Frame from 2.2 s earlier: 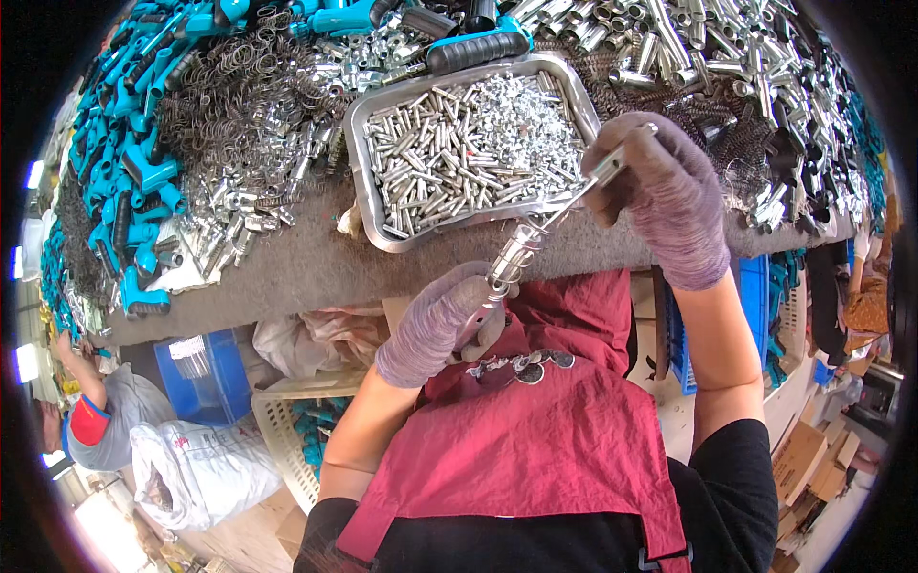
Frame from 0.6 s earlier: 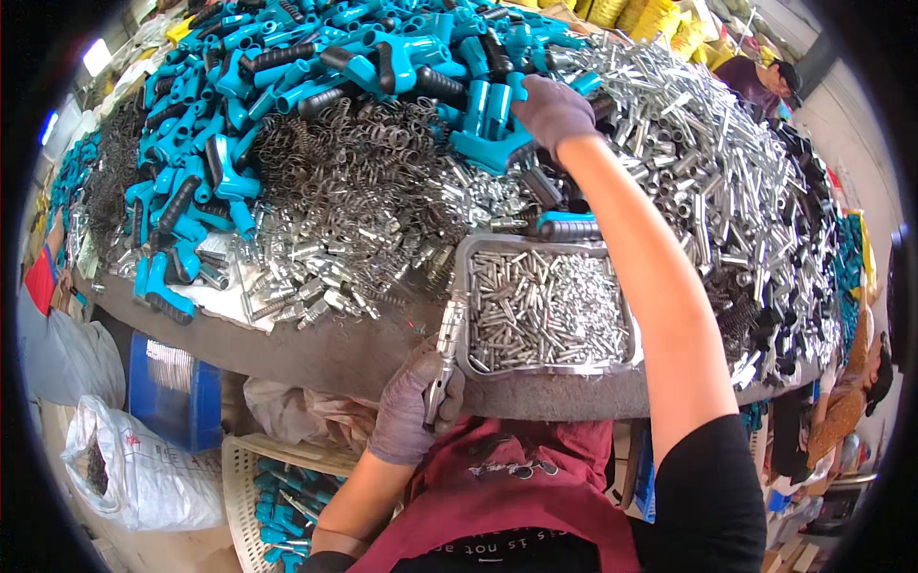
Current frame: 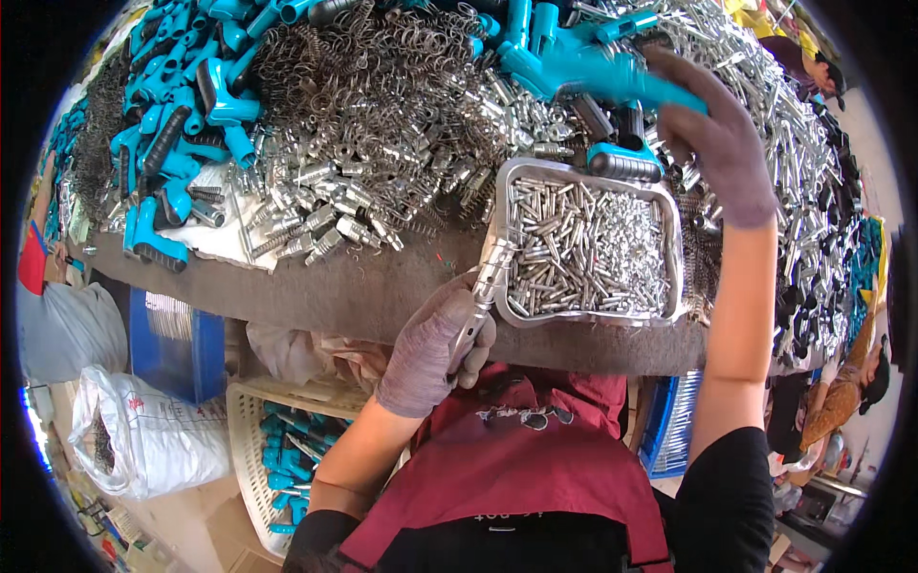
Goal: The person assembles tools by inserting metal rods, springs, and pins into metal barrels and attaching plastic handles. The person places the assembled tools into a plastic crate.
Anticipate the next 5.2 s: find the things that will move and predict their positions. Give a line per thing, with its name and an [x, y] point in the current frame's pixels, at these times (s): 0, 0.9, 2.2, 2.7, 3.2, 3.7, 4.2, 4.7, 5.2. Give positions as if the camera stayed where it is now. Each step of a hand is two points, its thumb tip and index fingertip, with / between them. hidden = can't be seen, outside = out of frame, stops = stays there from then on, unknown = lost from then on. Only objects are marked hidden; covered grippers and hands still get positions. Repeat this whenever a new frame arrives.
metal barrel with spring: [480, 298] [614, 380] [552, 331] hidden hidden hidden hidden hidden hidden
teal plastic barrel housing: [638, 86] [603, 380] [549, 328] [569, 409] [561, 435] [561, 440] [570, 436] [566, 425] [571, 411]
left hand: [463, 296]/[491, 287] [608, 402]/[595, 366] [548, 366]/[547, 335] [575, 430]/[572, 393] [559, 455]/[559, 426] [559, 463]/[562, 428] [568, 454]/[570, 424] [562, 447]/[565, 414] [556, 442]/[559, 421]
right hand: [662, 96]/[648, 57] [634, 340]/[630, 339] [568, 348]/[571, 332] [586, 426]/[588, 389] [575, 456]/[569, 426] [574, 458]/[567, 433] [581, 453]/[576, 428] [592, 424]/[586, 404] [649, 271]/[647, 254]

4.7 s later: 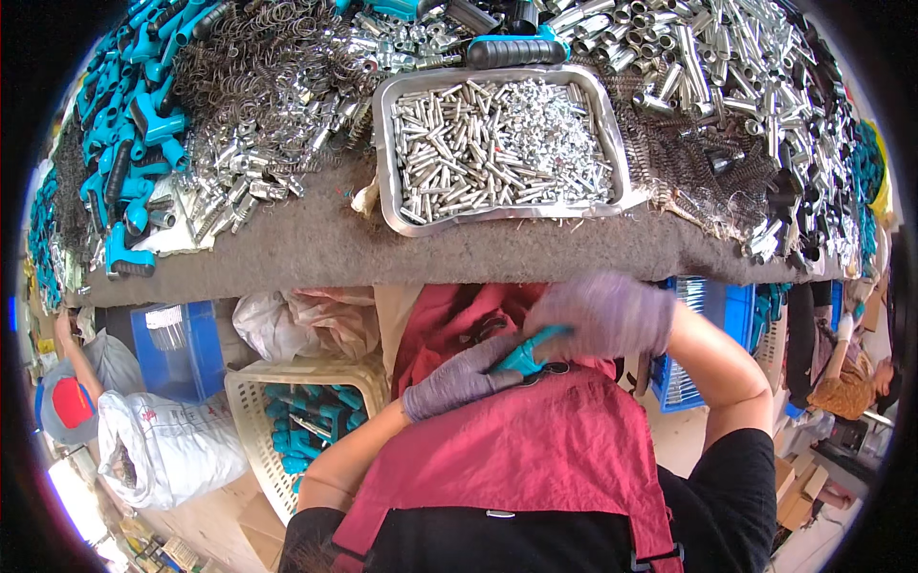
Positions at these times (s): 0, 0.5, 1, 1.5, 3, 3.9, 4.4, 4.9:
teal plastic barrel housing: [528, 352] [527, 334] [529, 337] [519, 325] [501, 232] [490, 216] [504, 210] [550, 229]
left hand: [523, 377]/[529, 341] [512, 372]/[519, 348] [515, 374]/[524, 346] [511, 364]/[523, 339] [493, 267]/[522, 264] [480, 232]/[516, 246] [538, 260]/[529, 221] [540, 270]/[534, 245]
right hand: [546, 344]/[537, 322] [572, 151]/[565, 133] [513, 204]/[523, 193] [638, 175]/[625, 139] [572, 137]/[572, 130] [504, 239]/[507, 217] [523, 218]/[517, 203] [549, 249]/[536, 223]

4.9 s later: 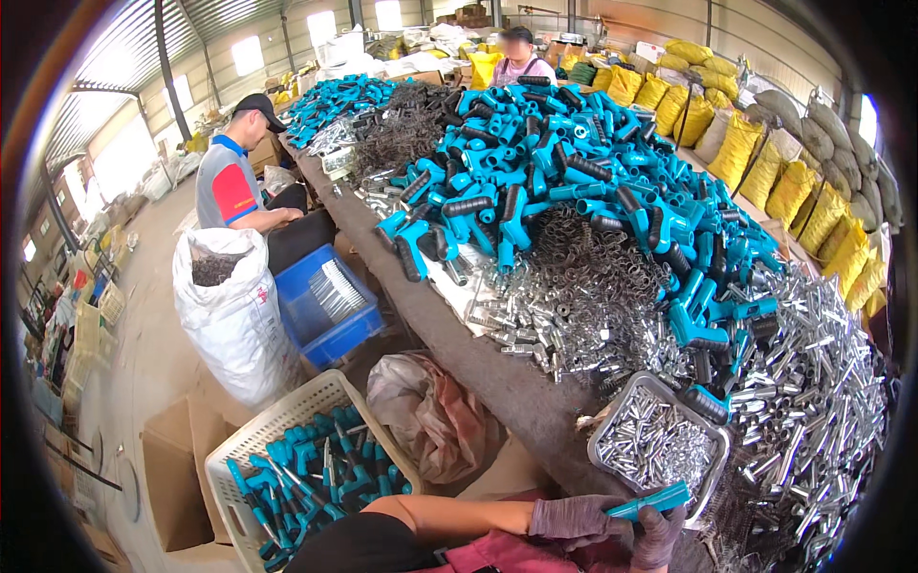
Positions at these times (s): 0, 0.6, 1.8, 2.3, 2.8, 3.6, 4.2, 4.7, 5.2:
teal plastic barrel housing: [648, 503] [670, 443] [661, 453] [666, 451] [629, 433] [636, 455] [638, 458] [647, 459] [588, 454]
left hand: [626, 520]/[629, 508] [638, 469]/[639, 436] [635, 484]/[659, 430] [628, 478]/[659, 452] [597, 454]/[618, 428] [605, 477]/[632, 441] [606, 477]/[631, 438] [615, 480]/[643, 445] [558, 476]/[575, 446]
right hand: [647, 508]/[643, 496] [672, 438]/[671, 430] [688, 424]/[683, 420] [687, 431]/[684, 426] [748, 478]/[757, 464] [668, 473]/[677, 469] outside outside [672, 456]/[676, 454]

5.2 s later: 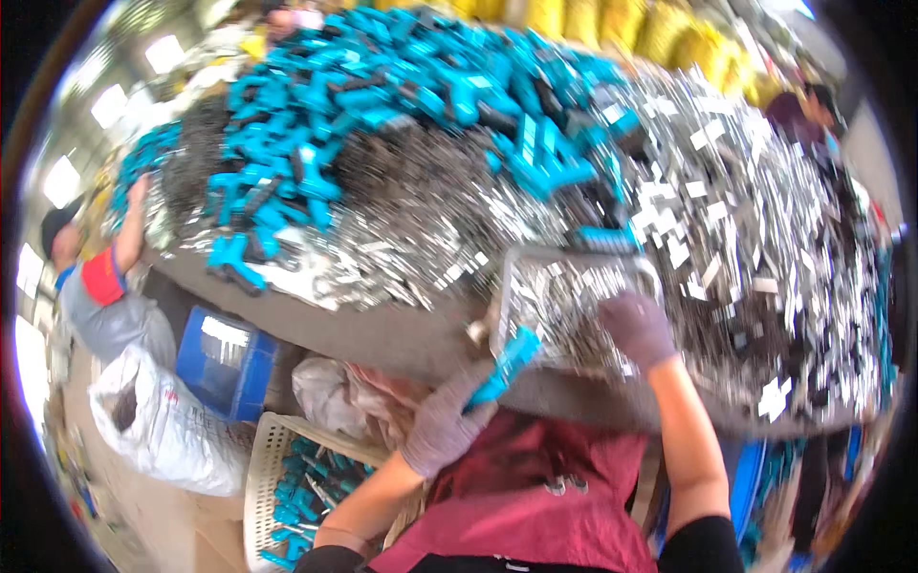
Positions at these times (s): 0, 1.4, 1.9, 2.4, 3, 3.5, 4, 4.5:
metal barrel with spring: hidden hidden [522, 444] [488, 393] [468, 403] [470, 456] [496, 475] [511, 471]
teal plastic barrel housing: [505, 367] [568, 362] [559, 384] [497, 314] [495, 335] [516, 397] [543, 435] [543, 440]
black ribbed plastic sleeve: [635, 142] [635, 142] [635, 142] [635, 142] [613, 263] [566, 367] [582, 399] [563, 418]
left hand: [489, 404]/[486, 367] [560, 402]/[555, 356] [527, 395]/[553, 372] [456, 322]/[501, 353] [467, 334]/[502, 343] [491, 399]/[523, 412] [532, 429]/[549, 436] [540, 441]/[558, 429]
right hand: [605, 315]/[608, 311] [574, 380]/[575, 355] [550, 389]/[545, 376] [646, 162]/[650, 155] [608, 282]/[611, 233] [565, 349]/[566, 337] [575, 377]/[574, 371] [623, 369]/[618, 355]

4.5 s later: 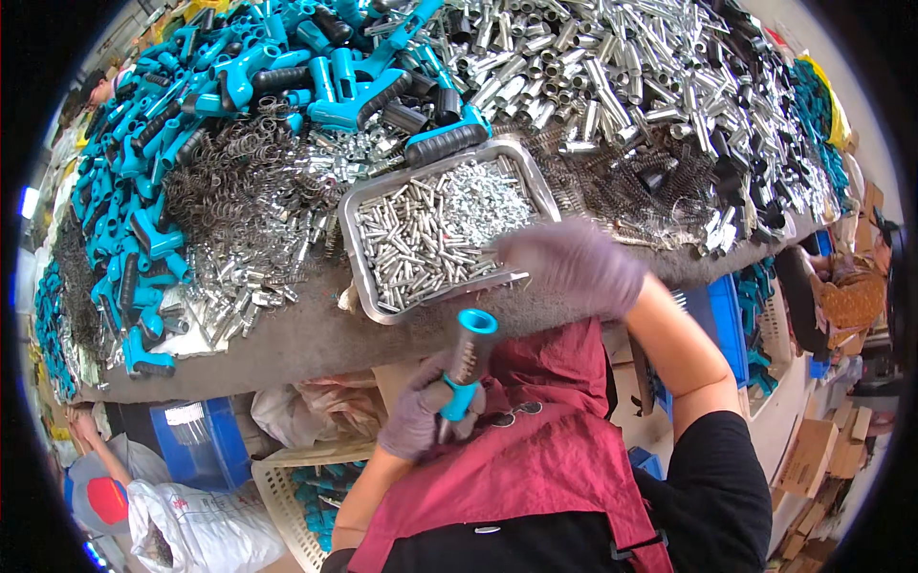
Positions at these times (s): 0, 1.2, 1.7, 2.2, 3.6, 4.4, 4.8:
teal plastic barrel housing: [463, 381] [359, 288] [360, 287] [368, 282] [381, 292] [358, 298] [355, 313]
black ribbed plastic sleeve: [469, 351] [352, 277] [356, 277] [364, 269] [377, 288] [363, 278] [370, 299]
teal pistol handle with black grip: [448, 140] [448, 140] [423, 162] [602, 49] [445, 217] [444, 208] [413, 267]
left hand: [454, 387]/[478, 360] [368, 309]/[344, 272] [374, 307]/[343, 271] [371, 294]/[340, 261] [385, 310]/[364, 272] [368, 314]/[343, 279] [372, 324]/[342, 276]
right hand: [514, 269]/[502, 255] [389, 220]/[372, 209] [449, 164]/[438, 149] [628, 34]/[589, 27] [470, 245]/[456, 190] [458, 251]/[442, 187] [454, 277]/[412, 245]

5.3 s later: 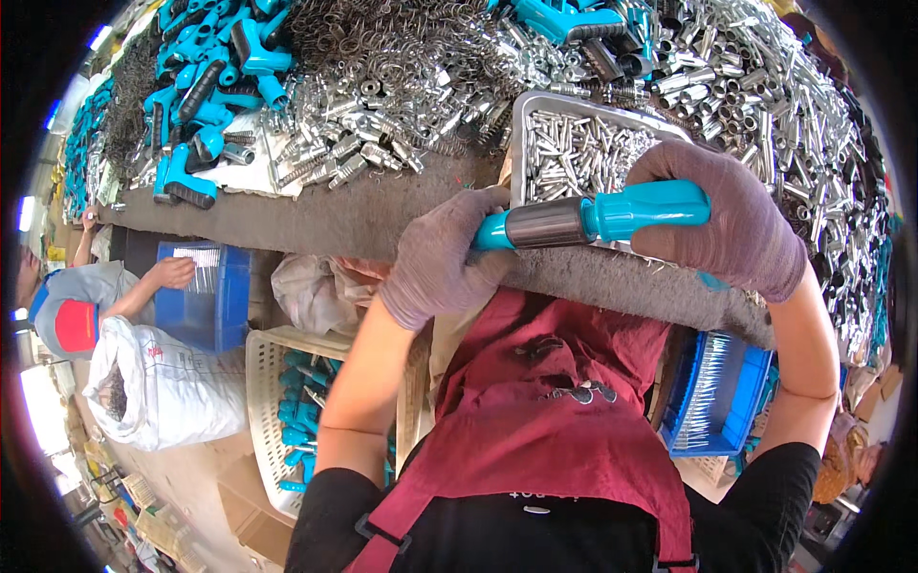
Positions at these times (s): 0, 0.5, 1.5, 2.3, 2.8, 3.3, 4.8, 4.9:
teal plastic barrel housing: [499, 231] [501, 251] [511, 239] [506, 245] [543, 303] [539, 344] [533, 337] [500, 258]
black ribbed plastic sleeve: [545, 223] [548, 251] [548, 234] [537, 224] [574, 283] [574, 338] [569, 327] [536, 248]
teal pistol handle with black grip: [653, 208] [646, 251] [636, 245] [645, 185] [670, 255] [666, 302] [664, 300] [642, 252]
left hand: [510, 250]/[495, 201] [512, 281]/[503, 246] [508, 261]/[516, 223] [532, 270]/[512, 191] [571, 326]/[573, 270] [560, 365]/[574, 328] [551, 354]/[573, 296] [513, 279]/[502, 213]
right hand: [634, 253]/[641, 194] [636, 288]/[637, 232] [625, 282]/[628, 231] [700, 238]/[680, 166] [760, 248]/[683, 170] [693, 223]/[654, 163] [678, 258]/[647, 245] [670, 280]/[655, 251]

